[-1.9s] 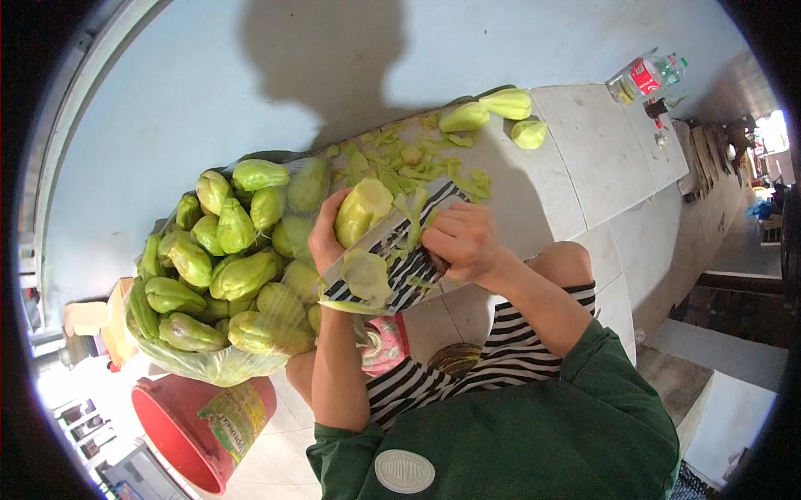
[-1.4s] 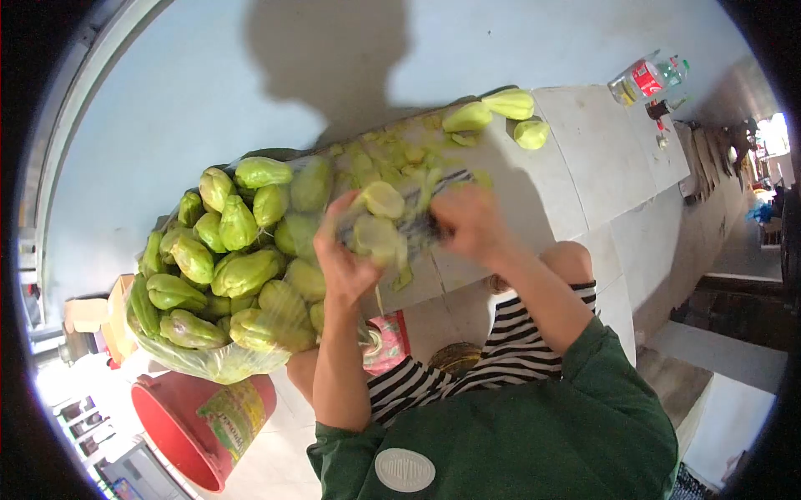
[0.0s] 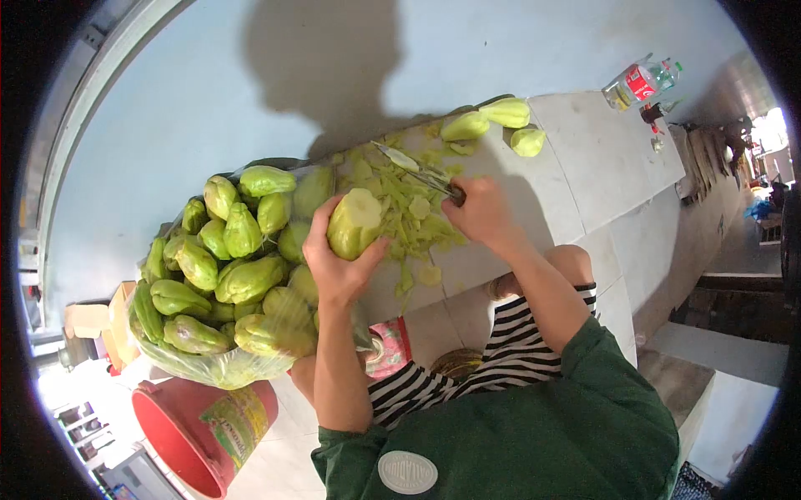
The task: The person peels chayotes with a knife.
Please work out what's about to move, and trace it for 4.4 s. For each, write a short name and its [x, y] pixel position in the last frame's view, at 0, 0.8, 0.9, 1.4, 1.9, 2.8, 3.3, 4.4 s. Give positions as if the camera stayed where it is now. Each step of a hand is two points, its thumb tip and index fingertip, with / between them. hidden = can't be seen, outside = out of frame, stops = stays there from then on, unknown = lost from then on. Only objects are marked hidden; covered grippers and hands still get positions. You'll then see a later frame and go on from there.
green chayote: [354, 224] [327, 222] [328, 221] [333, 235] [347, 237] [330, 237] [333, 235] [347, 235]
steel cleaver knife: [413, 170] [439, 208] [412, 174] [376, 272] [372, 278] [391, 231] [382, 243] [374, 273]
left hand: [379, 238]/[348, 200] [293, 215]/[327, 192] [294, 213]/[326, 192] [300, 225]/[338, 213] [314, 233]/[351, 216] [299, 239]/[323, 216] [296, 232]/[330, 216] [311, 229]/[345, 214]
right hand: [452, 202]/[459, 195] [432, 225]/[444, 215] [434, 218]/[446, 214] [413, 273]/[415, 267] [408, 281]/[411, 275] [421, 242]/[425, 233] [422, 244]/[430, 235] [413, 271]/[419, 263]

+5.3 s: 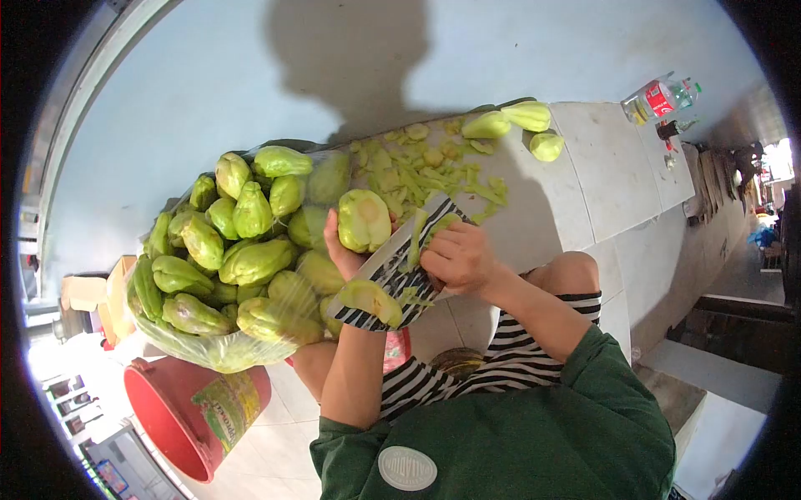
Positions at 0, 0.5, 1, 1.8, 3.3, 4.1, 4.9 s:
green chayote: [363, 221] [365, 222] [377, 229] [363, 207] [396, 219] [371, 219] [371, 215]
steel cleaver knife: [393, 269] [391, 259] [414, 206] [405, 233] [429, 184] [428, 213] [398, 255]
left hand: [324, 212]/[370, 206] [325, 215]/[358, 205] [334, 216]/[367, 206] [331, 210]/[368, 192] [417, 240]/[411, 211] [340, 201]/[367, 189] [340, 202]/[375, 196]
right hand: [429, 274]/[437, 265] [431, 262]/[438, 254] [436, 237]/[442, 227] [438, 247]/[447, 236] [456, 219]/[465, 209] [457, 235]/[465, 219] [437, 254]/[441, 250]

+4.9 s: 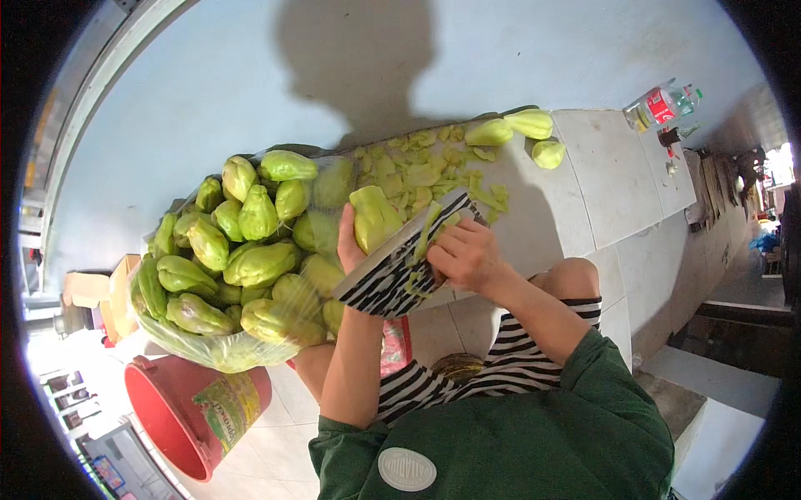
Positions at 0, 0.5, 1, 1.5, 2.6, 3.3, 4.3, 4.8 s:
green chayote: [374, 220] [369, 225] [368, 213] [384, 235] [370, 224] [376, 225] [368, 227] [370, 228]
steel cleaver knife: [400, 260] [411, 227] [408, 239] [417, 211] [405, 263] [409, 263] [440, 202] [403, 263]
right hand: [439, 259]/[443, 256] [440, 252]/[450, 242] [444, 249]/[455, 241] [444, 242]/[453, 230] [441, 266]/[449, 256] [443, 272]/[451, 256] [444, 225]/[453, 218] [438, 270]/[444, 261]

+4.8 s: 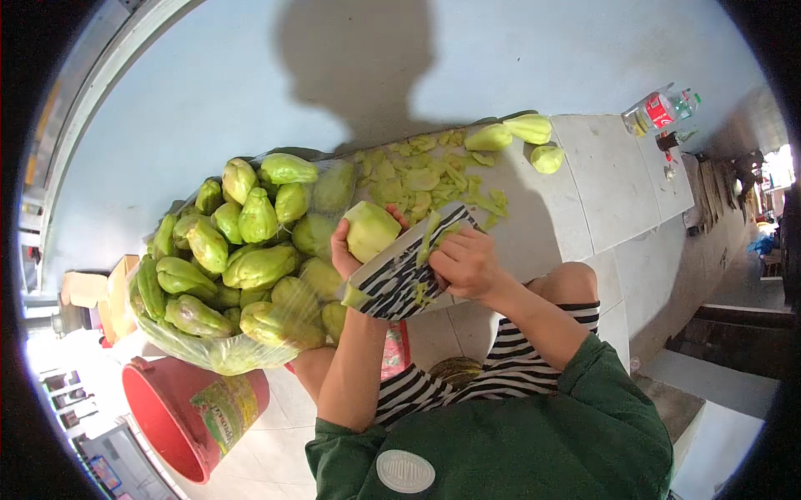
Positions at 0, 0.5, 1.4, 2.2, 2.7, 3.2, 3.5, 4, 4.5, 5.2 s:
green chayote: [370, 231] [357, 235] [375, 219] [380, 242] [364, 230] [357, 226] [352, 231] [370, 238] [367, 233] [373, 223]
steel cleaver knife: [403, 266] [411, 242] [408, 251] [420, 201] [399, 269] [400, 253] [406, 243] [419, 225] [417, 211] [400, 262]
left hand: [342, 221]/[383, 208] [329, 225]/[363, 205] [353, 227]/[387, 202] [353, 233]/[388, 206] [336, 219]/[366, 206] [327, 222]/[364, 203] [321, 219]/[352, 198] [342, 220]/[365, 202] [337, 219]/[367, 197] [347, 214]/[385, 204]
right hand: [437, 274]/[443, 265] [440, 265]/[446, 253] [444, 265]/[452, 251] [446, 235]/[455, 228] [434, 271]/[443, 264] [434, 264]/[442, 253] [439, 263]/[446, 248] [440, 255]/[448, 241] [446, 242]/[453, 232] [436, 271]/[442, 260]

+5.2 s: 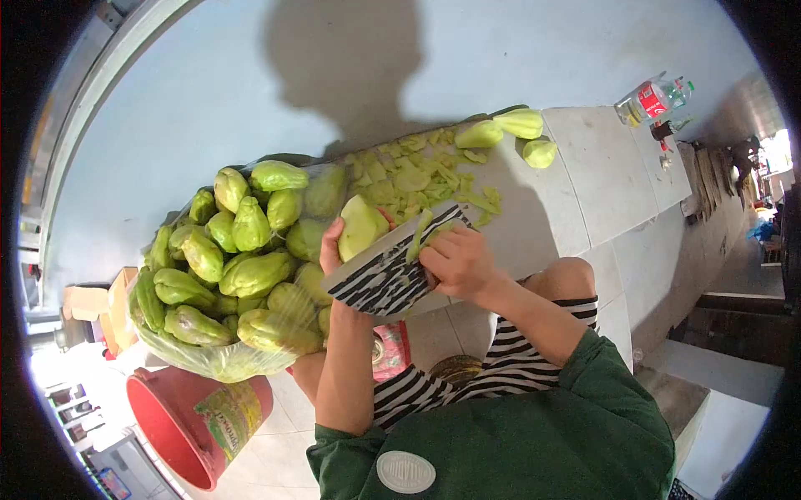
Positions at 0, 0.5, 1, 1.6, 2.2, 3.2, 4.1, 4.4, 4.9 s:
green chayote: [362, 227] [353, 237] [358, 242] [348, 232] [371, 222] [374, 244] [368, 243] [364, 237] [365, 221]
steel cleaver knife: [390, 265] [396, 244] [399, 235] [400, 228] [400, 249] [405, 205] [403, 231] [409, 201] [394, 251]
left hand: [335, 219]/[373, 208] [327, 227]/[355, 205] [336, 229]/[364, 204] [320, 220]/[347, 209] [346, 222]/[378, 200] [350, 229]/[376, 209] [351, 232]/[368, 212] [332, 221]/[358, 206] [337, 214]/[372, 204]
right hand: [428, 272]/[433, 262] [430, 268]/[435, 251] [433, 254]/[438, 239] [430, 250]/[438, 238] [434, 261]/[438, 253] [438, 237]/[444, 229] [440, 247]/[443, 234] [445, 236]/[450, 227] [432, 263]/[435, 250]

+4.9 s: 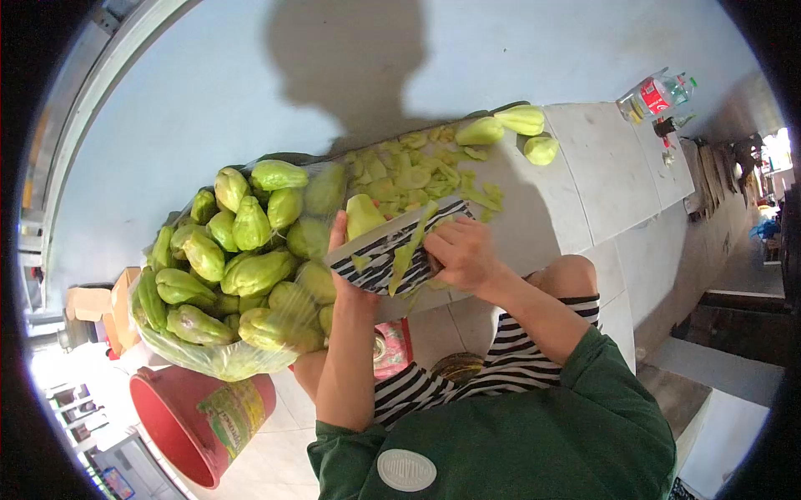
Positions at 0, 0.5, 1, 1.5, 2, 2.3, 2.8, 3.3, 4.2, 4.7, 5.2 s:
green chayote: [364, 220] [360, 219] [367, 224] [372, 227] [375, 249] [376, 246] [355, 228] [358, 222] [368, 245] [345, 231] [358, 233]
steel cleaver knife: [393, 250] [396, 245] [395, 259] [393, 265] [408, 219] [406, 214] [390, 265] [395, 250] [402, 230] [399, 240] [391, 278]
left hand: [336, 213]/[370, 202] [330, 219]/[366, 202] [340, 217]/[370, 201] [349, 224]/[377, 211] [347, 219]/[376, 212] [347, 223]/[376, 207] [322, 216]/[362, 201] [329, 216]/[366, 202] [333, 218]/[370, 204] [307, 219]/[341, 198] [326, 221]/[365, 203]
right hand: [431, 261]/[434, 249] [437, 259]/[440, 245] [434, 266]/[438, 251] [428, 272]/[435, 257] [436, 246]/[443, 233] [429, 249]/[439, 237] [425, 272]/[430, 259] [432, 259]/[437, 251] [428, 262]/[433, 251] [431, 254]/[438, 241] [426, 280]/[428, 272]

